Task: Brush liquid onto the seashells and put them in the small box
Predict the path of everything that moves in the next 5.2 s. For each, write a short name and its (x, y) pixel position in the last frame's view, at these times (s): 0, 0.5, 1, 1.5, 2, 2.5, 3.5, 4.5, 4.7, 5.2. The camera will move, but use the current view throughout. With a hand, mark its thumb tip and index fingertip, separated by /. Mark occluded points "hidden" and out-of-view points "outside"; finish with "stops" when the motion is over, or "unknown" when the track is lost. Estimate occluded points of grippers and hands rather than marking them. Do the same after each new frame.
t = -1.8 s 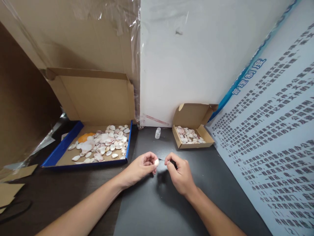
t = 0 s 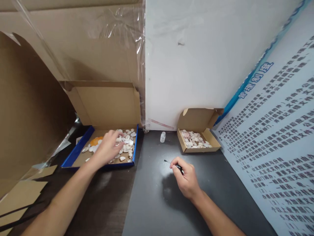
large white seashell with pink speckles: hidden hidden hidden hidden hidden hidden (197, 136) (158, 160) stops
left hand: (124, 142)/(124, 137) (193, 143)/(195, 143) (191, 146)/(195, 148) (190, 148)/(195, 147) (188, 148)/(194, 147) (187, 148)/(196, 143) (199, 134)/(200, 133) (162, 162)/(160, 164) (163, 165)/(160, 166) (161, 163)/(161, 165)

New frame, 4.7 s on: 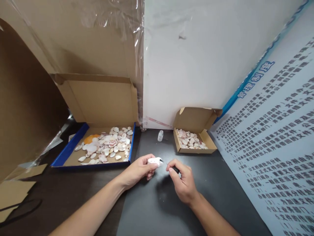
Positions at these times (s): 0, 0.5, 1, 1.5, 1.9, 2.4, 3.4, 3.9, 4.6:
small brush with black cap handle: (172, 168) (172, 168) (170, 168) (172, 166) (172, 166) (168, 169) (169, 169) (168, 170) (167, 172)
right hand: (170, 168)/(168, 174) (171, 168)/(169, 175) (168, 168)/(167, 175) (170, 167)/(170, 174) (170, 167)/(168, 172) (166, 169)/(163, 174) (167, 169)/(165, 176) (166, 171)/(164, 177) (166, 174)/(163, 181)

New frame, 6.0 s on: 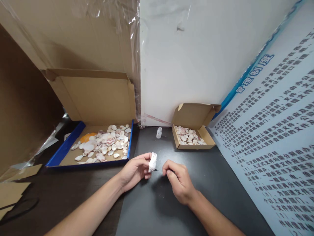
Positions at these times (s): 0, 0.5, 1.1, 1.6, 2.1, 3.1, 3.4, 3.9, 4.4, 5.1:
small brush with black cap handle: (163, 172) (160, 169) (160, 169) (165, 166) (160, 169) (163, 169) (168, 167) (166, 168) (162, 168) (159, 164)
right hand: (167, 171)/(165, 178) (165, 171)/(162, 178) (166, 168)/(164, 176) (166, 166)/(164, 170) (162, 170)/(162, 176) (165, 169)/(164, 175) (167, 166)/(167, 172) (165, 171)/(164, 173) (163, 167)/(160, 169) (158, 161)/(163, 172)

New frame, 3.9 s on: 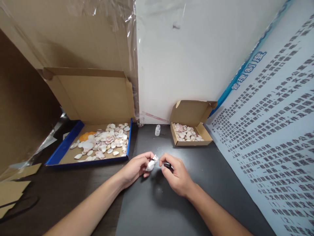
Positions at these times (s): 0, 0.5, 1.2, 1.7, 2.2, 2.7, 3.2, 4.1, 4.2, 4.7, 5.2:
large white seashell with pink speckles: (152, 163) (152, 163) (149, 161) (149, 160) (148, 158) (148, 159) (148, 159) (147, 159) (147, 159) (148, 158) (149, 156)
small brush with black cap handle: (164, 164) (160, 163) (157, 160) (158, 156) (159, 154) (160, 152) (159, 155) (155, 161) (158, 156) stops
left hand: (151, 166)/(153, 163) (150, 166)/(152, 163) (149, 163)/(151, 160) (149, 161)/(150, 158) (148, 160)/(149, 158) (149, 160)/(149, 159) (150, 154)/(150, 159) (150, 152)/(148, 160) (150, 154)/(147, 159) (149, 158)/(148, 158) (151, 157)/(149, 157)
right hand: (163, 167)/(162, 168) (161, 163)/(159, 165) (157, 157)/(161, 167) (161, 151)/(165, 162) (161, 151)/(165, 162) (161, 149)/(165, 160) (159, 150)/(165, 160) (157, 158)/(161, 168) (159, 154)/(164, 165) (158, 156)/(164, 167) (159, 152)/(164, 162)

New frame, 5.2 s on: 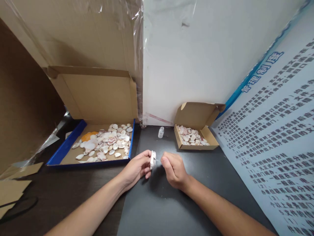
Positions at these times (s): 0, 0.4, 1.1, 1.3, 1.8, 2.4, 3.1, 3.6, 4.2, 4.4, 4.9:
small brush with black cap handle: (161, 161) (159, 164) (162, 159) (163, 161) (167, 160) (167, 162) (167, 163) (166, 165) (166, 165) (166, 165) (168, 162)
right hand: (163, 156)/(168, 168) (161, 161)/(166, 172) (163, 158)/(162, 158) (164, 164)/(165, 160) (166, 164)/(171, 161) (167, 165)/(170, 163) (167, 167)/(169, 164) (165, 169)/(168, 165) (166, 168)/(168, 166) (165, 169)/(168, 166) (166, 166)/(169, 163)

